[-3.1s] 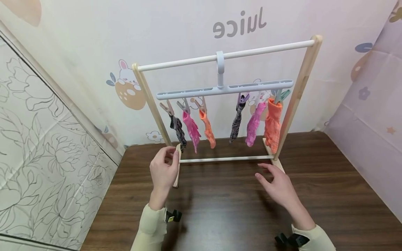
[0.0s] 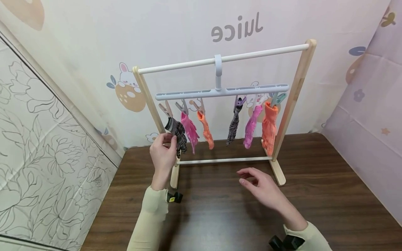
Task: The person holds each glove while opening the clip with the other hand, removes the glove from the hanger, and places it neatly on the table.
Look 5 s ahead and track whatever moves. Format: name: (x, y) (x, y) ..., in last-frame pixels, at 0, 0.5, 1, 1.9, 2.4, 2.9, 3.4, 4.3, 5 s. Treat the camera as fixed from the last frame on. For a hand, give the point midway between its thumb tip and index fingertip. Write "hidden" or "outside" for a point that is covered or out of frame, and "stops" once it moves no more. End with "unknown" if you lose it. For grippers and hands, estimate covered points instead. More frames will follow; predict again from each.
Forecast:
black and gray striped glove: (178, 132) (176, 135) (177, 138) (178, 142) (179, 143) (180, 144) (181, 146) (183, 148) (186, 150)
left hand: (179, 136) (176, 138) (176, 141) (178, 144) (179, 146) (180, 148) (184, 150) (186, 151) (188, 154)
right hand: (245, 178) (244, 174) (242, 169) (239, 167) (235, 165) (228, 164) (224, 163) (214, 162) (208, 158)

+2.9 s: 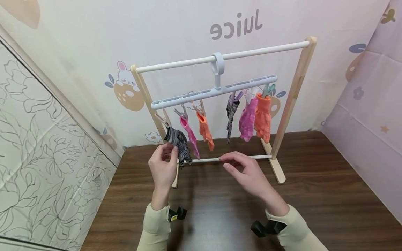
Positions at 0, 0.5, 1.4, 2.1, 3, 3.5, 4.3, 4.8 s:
black and gray striped glove: (180, 144) (181, 146) (183, 148) (185, 149) (187, 151) (188, 153) (189, 159) (191, 161)
left hand: (180, 147) (183, 149) (186, 150) (188, 153) (191, 155) (191, 156) stops
right hand: (228, 163) (224, 162) (214, 162) (208, 158) (200, 149) (195, 145) (189, 139) (186, 133)

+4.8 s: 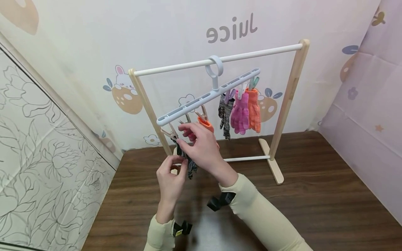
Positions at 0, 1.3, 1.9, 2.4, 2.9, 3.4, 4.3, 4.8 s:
black and gray striped glove: (189, 162) (194, 175) (195, 177) (193, 176) stops
right hand: (184, 135) (175, 133) stops

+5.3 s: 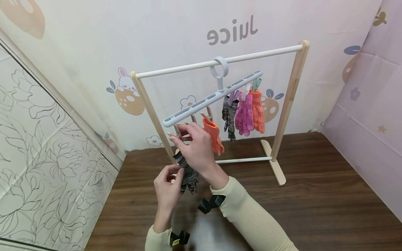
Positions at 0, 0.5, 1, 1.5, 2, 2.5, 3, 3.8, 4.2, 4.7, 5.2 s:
black and gray striped glove: (188, 175) (187, 176) (186, 178) (186, 181) (188, 187) (186, 191) (183, 194) (183, 199) (184, 201) stops
left hand: (187, 168) (186, 171) (184, 175) (184, 179) (187, 183) (185, 185) (183, 186) (182, 189) (183, 191) stops

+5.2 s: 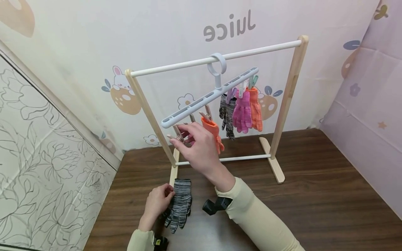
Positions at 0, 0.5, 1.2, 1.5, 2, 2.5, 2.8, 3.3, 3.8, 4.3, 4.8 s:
left hand: (179, 193) (178, 193) (178, 186) (180, 184) (183, 178) (183, 171) (183, 166) (183, 154) (186, 143) (189, 130) (192, 124)
right hand: (179, 135) (180, 135) (180, 134) (182, 133) (186, 133) (193, 133) (197, 135) (204, 139) (209, 144) (209, 146) (211, 147)

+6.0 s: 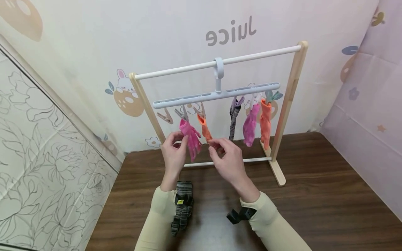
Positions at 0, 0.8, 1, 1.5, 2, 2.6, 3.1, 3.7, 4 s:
pink glove: (191, 138) (194, 144) (196, 146) (199, 148) (201, 151) stops
left hand: (191, 135) (192, 145) (193, 147) (199, 150) (202, 151) stops
right hand: (215, 146) (214, 142) (213, 140) (209, 135) (202, 130) (196, 126) stops

